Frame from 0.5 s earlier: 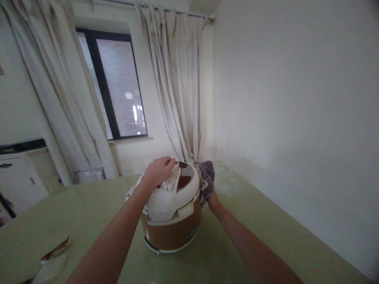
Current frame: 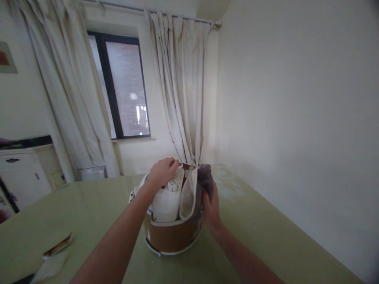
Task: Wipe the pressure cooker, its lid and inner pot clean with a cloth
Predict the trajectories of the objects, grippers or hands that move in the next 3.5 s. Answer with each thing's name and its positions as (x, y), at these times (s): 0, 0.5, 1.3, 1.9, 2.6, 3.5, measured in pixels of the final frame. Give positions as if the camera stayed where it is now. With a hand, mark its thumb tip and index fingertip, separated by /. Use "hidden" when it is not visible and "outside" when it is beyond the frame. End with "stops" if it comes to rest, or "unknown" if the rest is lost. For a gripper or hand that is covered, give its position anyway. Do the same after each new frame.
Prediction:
gray-purple cloth: (200, 187) (199, 168) (203, 173) (203, 207) (202, 178) (191, 204)
right hand: (204, 188)/(206, 174) (201, 165)/(197, 165) (197, 166)/(196, 162) (202, 214)/(206, 200) (202, 182)/(202, 172) (193, 219)/(191, 200)

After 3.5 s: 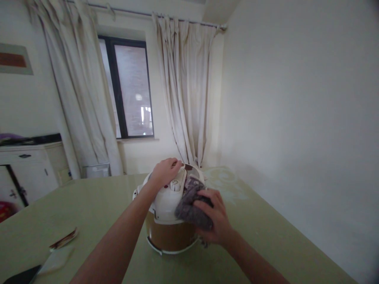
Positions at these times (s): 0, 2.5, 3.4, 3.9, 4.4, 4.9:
gray-purple cloth: (192, 205) (198, 168) (203, 191) (206, 206) (198, 188) (193, 226)
left hand: (179, 162)/(179, 168) (180, 161)/(179, 168) (180, 161)/(178, 166) (178, 161)/(176, 167) (170, 166)/(169, 158) (149, 178)/(149, 174)
right hand: (193, 220)/(192, 201) (194, 159)/(194, 161) unknown

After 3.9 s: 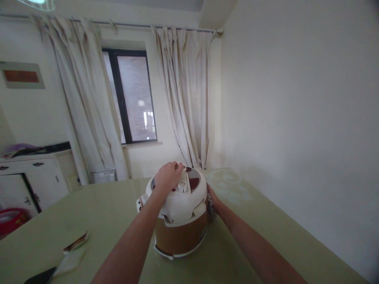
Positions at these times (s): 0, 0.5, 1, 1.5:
white and gold pressure cooker: (178, 213) (178, 214) (175, 208) (171, 197)
gray-purple cloth: (211, 207) (201, 189) (198, 228) (192, 218)
left hand: (181, 164)/(179, 170) (173, 169)/(172, 162) (154, 182)/(153, 178) (163, 193)/(150, 183)
right hand: (205, 179)/(198, 185) (201, 185)/(199, 176) (201, 226)/(202, 213) (197, 206)/(199, 199)

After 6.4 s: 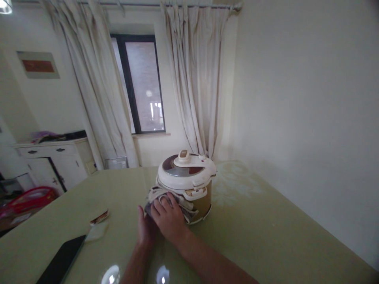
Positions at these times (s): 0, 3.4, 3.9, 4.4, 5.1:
gray-purple cloth: (169, 204) (173, 160) (188, 179) (154, 168) (169, 183)
left hand: (143, 205)/(156, 196) (174, 158)/(172, 156) (185, 176)/(181, 170) (159, 160)/(163, 162) (172, 188)/(166, 172)
right hand: (152, 213)/(151, 206) (176, 147)/(175, 153) (174, 152)/(174, 154) (173, 149)/(175, 157) (171, 149)/(174, 158)

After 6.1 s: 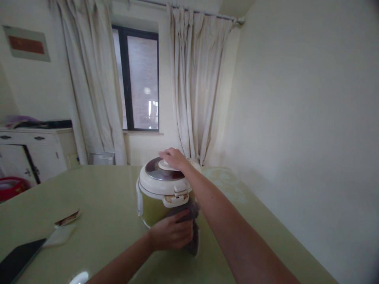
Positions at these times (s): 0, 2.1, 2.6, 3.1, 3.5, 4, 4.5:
gray-purple cloth: (188, 222) (171, 186) (150, 164) (163, 180) (148, 163) (170, 180) (187, 185)
left hand: (189, 232)/(191, 232) (169, 189)/(174, 176) (154, 159)/(155, 159) (164, 175)/(164, 171) (153, 157)/(153, 158) (170, 180)/(169, 175) (191, 182)/(188, 178)
right hand: (158, 152)/(161, 160) (161, 145)/(161, 153) unknown

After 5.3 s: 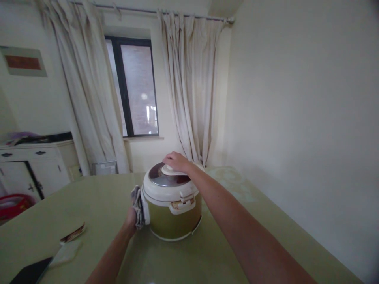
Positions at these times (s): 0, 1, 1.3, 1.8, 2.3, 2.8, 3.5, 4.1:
gray-purple cloth: hidden (173, 188) (191, 187) (199, 171) (163, 186) (150, 169) (175, 185) (177, 191)
right hand: (163, 161)/(163, 165) (202, 158)/(199, 156) (203, 201)/(202, 191) (201, 204)/(200, 195) stops

